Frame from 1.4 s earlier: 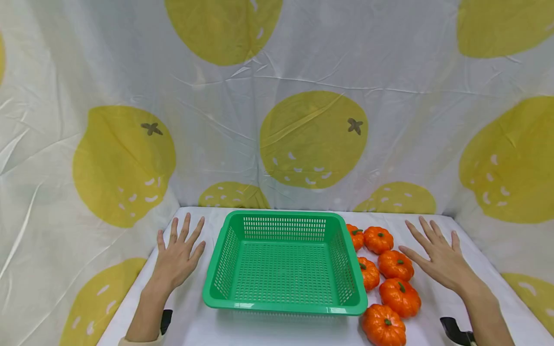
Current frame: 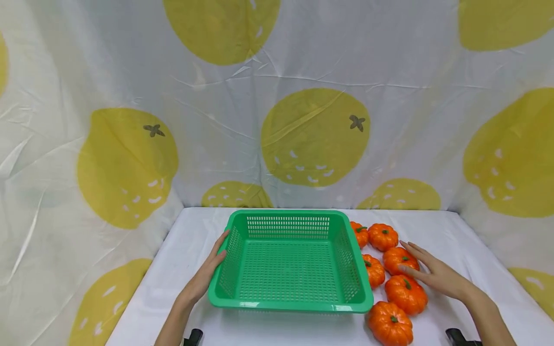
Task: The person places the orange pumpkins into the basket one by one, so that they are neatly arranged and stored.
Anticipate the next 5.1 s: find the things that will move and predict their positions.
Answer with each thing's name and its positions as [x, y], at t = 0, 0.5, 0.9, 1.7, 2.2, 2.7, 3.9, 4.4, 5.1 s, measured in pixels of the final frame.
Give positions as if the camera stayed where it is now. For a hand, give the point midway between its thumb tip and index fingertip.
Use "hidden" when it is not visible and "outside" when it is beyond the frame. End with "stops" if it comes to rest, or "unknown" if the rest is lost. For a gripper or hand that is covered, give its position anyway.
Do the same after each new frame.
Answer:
orange pumpkin: [400, 261] [399, 261] [399, 251] [351, 217] [295, 217] [263, 232] [256, 248] stops
right hand: [407, 257] [404, 258] [404, 246] [358, 213] [300, 213] [267, 228] [260, 245] [258, 241] [327, 220]

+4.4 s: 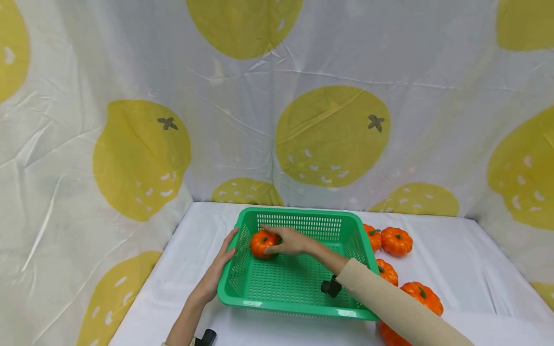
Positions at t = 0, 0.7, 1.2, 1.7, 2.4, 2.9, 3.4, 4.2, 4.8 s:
orange pumpkin: [396, 241] [396, 241] [396, 241] [397, 241] [401, 244] [401, 241] [380, 216] [320, 219] [298, 224]
right hand: [269, 240] [342, 223] [394, 231] [403, 238] [406, 243] [408, 239] [388, 213] [325, 216] [302, 222]

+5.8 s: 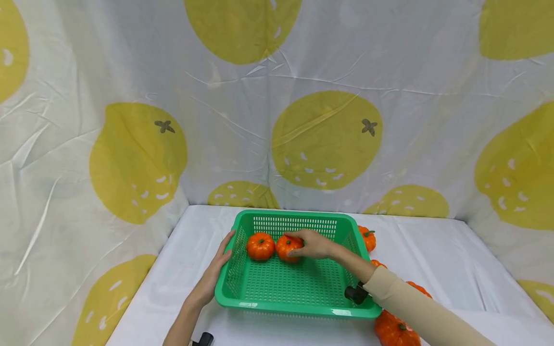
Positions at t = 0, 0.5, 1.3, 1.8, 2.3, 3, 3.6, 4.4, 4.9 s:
orange pumpkin: [366, 239] [366, 239] [366, 239] [366, 239] [366, 239] [366, 239] [367, 239] [373, 242] [377, 225]
right hand: [291, 244] [293, 247] [294, 244] [295, 240] [334, 211] [373, 226] [370, 235] [375, 238] [383, 221]

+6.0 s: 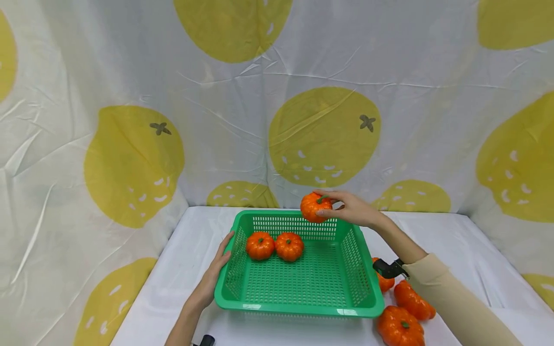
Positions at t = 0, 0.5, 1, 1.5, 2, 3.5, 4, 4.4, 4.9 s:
orange pumpkin: [316, 208] [293, 213] [293, 221] [307, 228] [315, 241] [317, 248] stops
right hand: [324, 203] [299, 209] [298, 216] [312, 223] [319, 236] [325, 246] [339, 225] [394, 235] [430, 284]

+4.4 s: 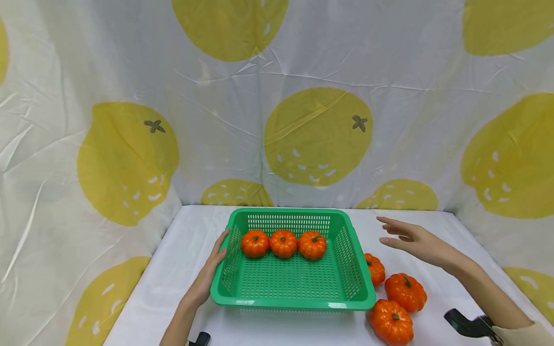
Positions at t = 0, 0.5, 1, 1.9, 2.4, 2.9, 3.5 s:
orange pumpkin: [405, 292] [405, 292] [407, 296] [423, 306] [424, 300] [422, 291] [407, 248]
right hand: [386, 230] [420, 277] [416, 291] [431, 298] [428, 292] [427, 285] [415, 245]

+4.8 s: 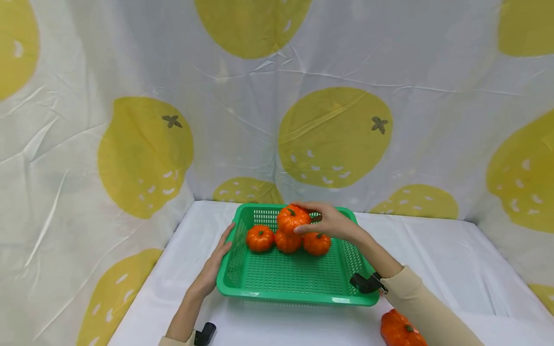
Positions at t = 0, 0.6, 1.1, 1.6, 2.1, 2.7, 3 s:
orange pumpkin: hidden [263, 237] [254, 249] [254, 272] stops

